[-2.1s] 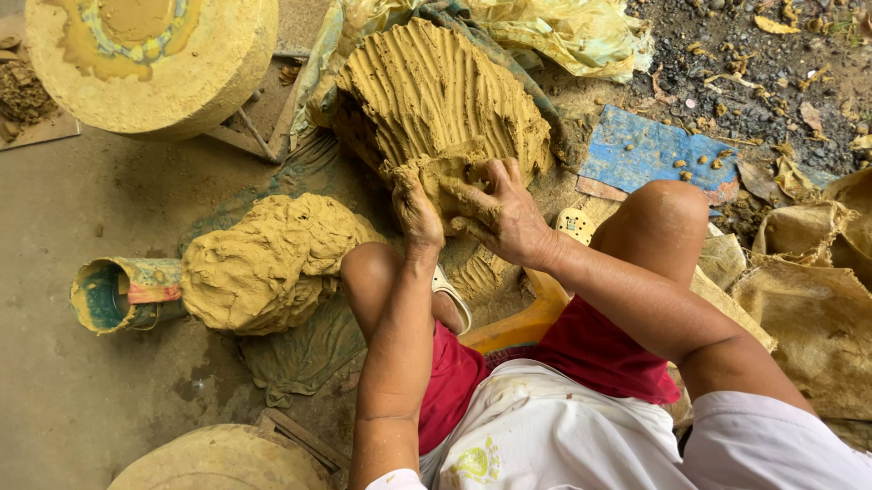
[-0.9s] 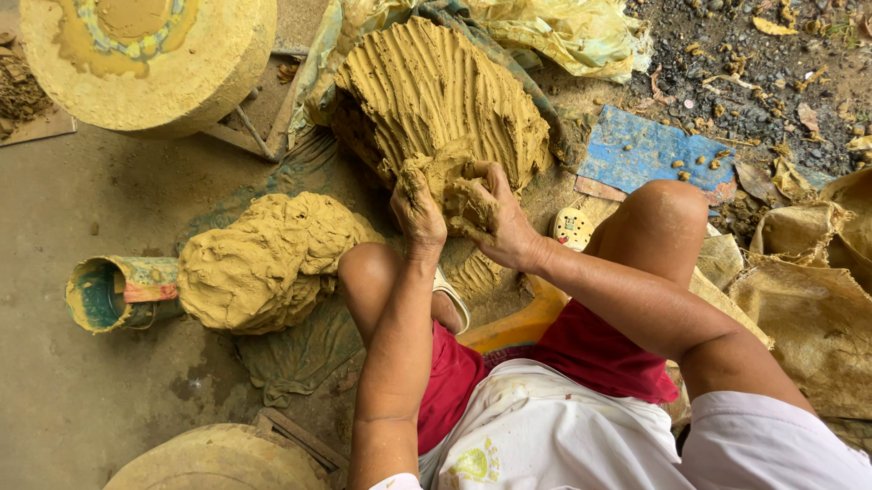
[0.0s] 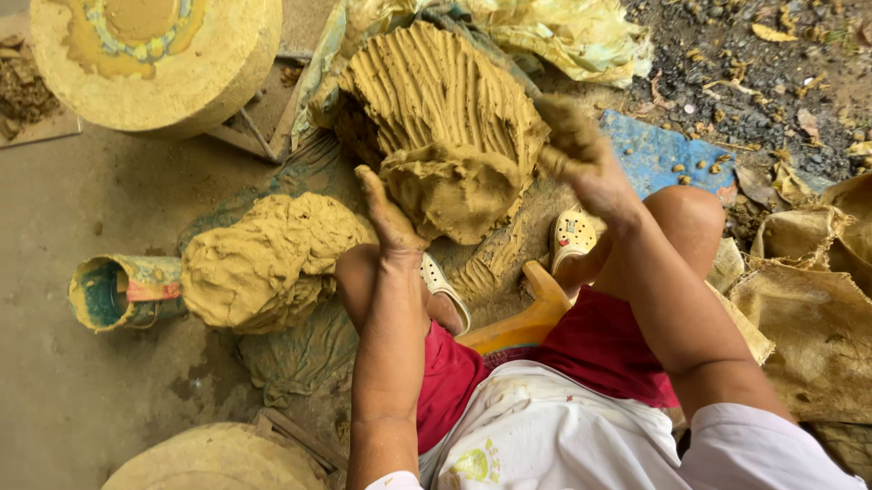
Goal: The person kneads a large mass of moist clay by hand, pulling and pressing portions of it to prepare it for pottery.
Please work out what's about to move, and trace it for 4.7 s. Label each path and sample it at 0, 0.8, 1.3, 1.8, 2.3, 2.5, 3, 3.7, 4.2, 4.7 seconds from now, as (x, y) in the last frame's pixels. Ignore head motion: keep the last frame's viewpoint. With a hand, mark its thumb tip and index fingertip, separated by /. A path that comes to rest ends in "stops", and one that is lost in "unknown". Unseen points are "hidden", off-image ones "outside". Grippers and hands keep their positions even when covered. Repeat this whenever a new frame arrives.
lump of moist ochre clay: (450, 191) (514, 181) outside hidden hidden hidden hidden hidden hidden hidden
left hand: (361, 174)/(402, 144) (474, 191)/(496, 180) (208, 339)/(184, 336) (267, 307)/(219, 307) (367, 172)/(315, 142) (437, 144)/(418, 123) (362, 154)/(362, 142) (362, 148)/(359, 139) (399, 164)/(394, 156) (474, 159)/(433, 138)
right hand: (542, 158)/(547, 105) (581, 140)/(538, 102) (601, 145)/(598, 125) (569, 131)/(566, 124) (517, 150)/(521, 122) (494, 235)/(481, 200) (429, 119)/(426, 87) (453, 168)/(455, 171) (458, 195)/(466, 207) (486, 157)/(510, 133)

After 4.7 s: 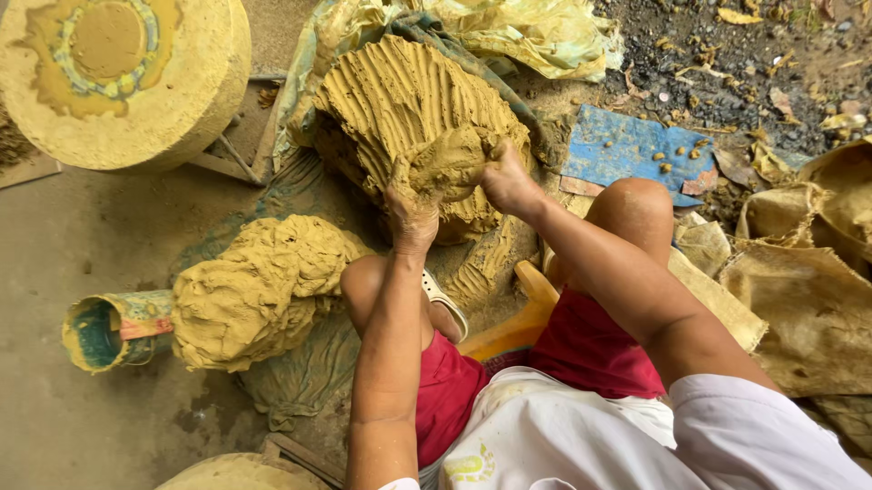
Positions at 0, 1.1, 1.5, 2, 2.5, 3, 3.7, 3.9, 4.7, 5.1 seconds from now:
lump of moist ochre clay: (447, 163) (410, 153) (450, 172) (439, 182) (454, 155) (428, 191) (455, 175) (441, 182) (448, 174) (449, 179)
left hand: (448, 180)/(404, 162) (368, 173)/(384, 131) (398, 177)/(394, 134) (429, 173)/(420, 164) (410, 183)/(390, 134) (404, 161)/(406, 160) (392, 188)/(377, 129) (444, 183)/(414, 157) (415, 178)/(404, 154) (441, 171)/(436, 158)
right hand: (461, 177)/(484, 149) (444, 190)/(463, 104) (459, 182)/(468, 139) (455, 192)/(454, 119) (467, 164)/(490, 127) (463, 210)/(456, 119) (469, 172)/(464, 141) (463, 198)/(456, 178) (462, 165)/(455, 147) (465, 189)/(467, 160)

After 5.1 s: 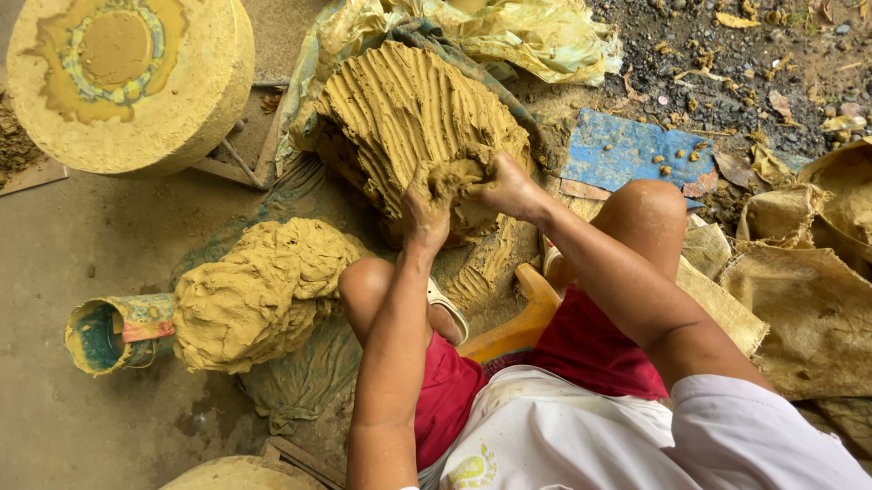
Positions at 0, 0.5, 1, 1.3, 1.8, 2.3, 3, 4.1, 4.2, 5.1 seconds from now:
lump of moist ochre clay: (454, 184) (439, 179) (467, 167) (461, 169) (461, 182) (460, 191) (452, 169) (456, 164) (466, 162) (440, 174)
left hand: (446, 177)/(442, 164) (409, 185)/(404, 163) (425, 192)/(428, 169) (436, 190)/(430, 162) (450, 184)/(439, 160) (458, 203)/(445, 169) (413, 174)/(412, 172) (414, 193)/(415, 159) (416, 187)/(403, 148) (377, 182)/(402, 148)
right hand: (470, 194)/(472, 166) (440, 223)/(447, 136) (471, 156)/(479, 139) (480, 159)/(512, 140) (476, 175)/(470, 148) (475, 199)/(480, 126) (477, 187)/(497, 146) (466, 160)/(473, 135) (482, 154)/(488, 138) (447, 186)/(451, 137)

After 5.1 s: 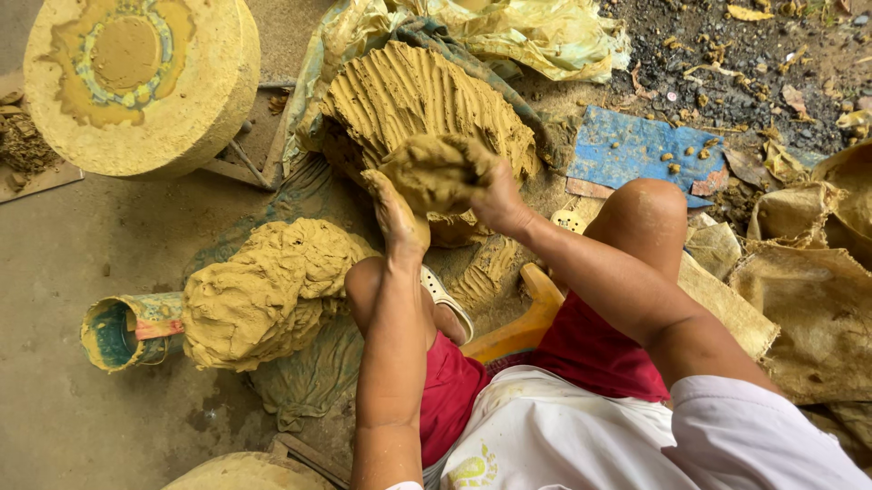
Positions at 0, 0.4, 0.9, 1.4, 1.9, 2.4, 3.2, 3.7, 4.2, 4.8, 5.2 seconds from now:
lump of moist ochre clay: (436, 173) (450, 160) (442, 165) (450, 182) (444, 175) (457, 170) (451, 146) (168, 141) hidden hidden hidden
left hand: (373, 182)/(398, 147) (423, 182)/(399, 144) (431, 188)/(408, 160) (448, 193)/(436, 175) (397, 189)/(410, 166) (463, 192)/(419, 158) (395, 181)/(392, 133) (209, 181)/(180, 151) (308, 194)/(283, 173) (287, 188)/(265, 183) (312, 193)/(293, 188)
right hand: (443, 184)/(446, 135) (478, 154)/(505, 131) (483, 178)/(485, 180) (469, 195)/(470, 140) (438, 201)/(444, 144) (478, 172)/(499, 142) (492, 139)/(464, 117) (484, 139)/(513, 84) (500, 132)/(512, 95) (412, 193)/(397, 155) (362, 131)/(350, 103)

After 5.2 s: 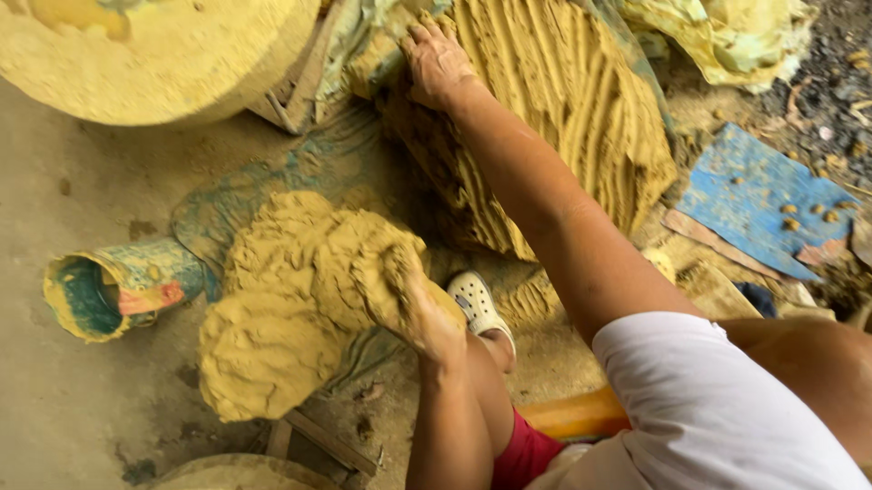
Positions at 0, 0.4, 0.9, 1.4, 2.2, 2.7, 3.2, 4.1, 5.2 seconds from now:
lump of moist ochre clay: hidden hidden hidden (581, 231) (582, 284) (517, 283) (505, 276) (529, 287) (561, 274)
left hand: (387, 224)/(361, 211) (412, 215)/(387, 199) (431, 201)/(403, 180) (602, 261)/(550, 215) (554, 286)/(534, 230) (466, 256)/(458, 247) (478, 262)/(461, 240) (483, 257)/(468, 202) (605, 324)/(547, 251)
right hand: (417, 82)/(406, 36) (400, 46)/(392, 26) (462, 152)/(481, 153) (579, 258)/(592, 219) (627, 335)/(625, 301) (598, 313)/(614, 282) (577, 284)/(586, 268) (596, 330)/(627, 313) (606, 267)/(609, 256)

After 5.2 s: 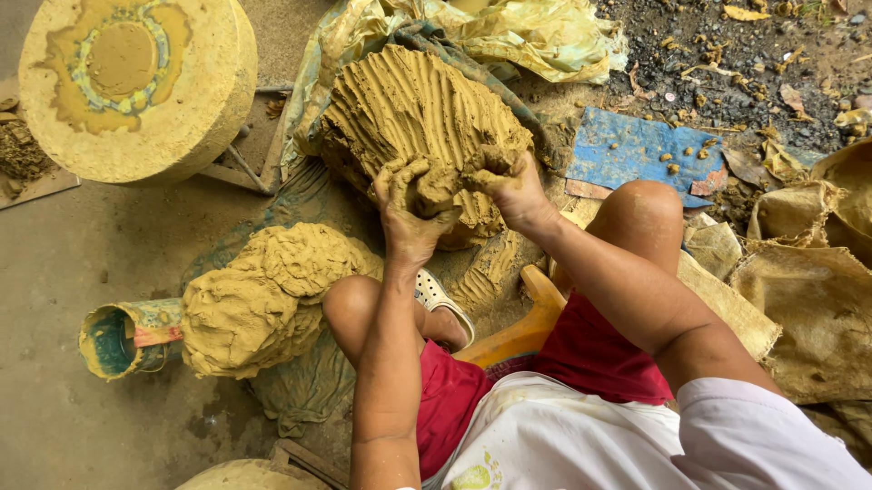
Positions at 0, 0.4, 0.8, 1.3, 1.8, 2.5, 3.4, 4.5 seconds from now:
lump of moist ochre clay: (436, 188) (441, 199) (368, 191) (386, 191) (392, 190) stops
left hand: (468, 210)/(409, 162) (424, 210)/(433, 193) (344, 194)/(361, 180) (365, 195)/(383, 184) (370, 193)/(386, 181) stops
right hand: (479, 185)/(480, 177) (477, 182)/(489, 149) (480, 167)/(477, 158) (495, 179)/(485, 146) (478, 169)/(467, 145) (482, 181)/(476, 142) (481, 174)/(465, 145) (641, 70)/(599, 50)

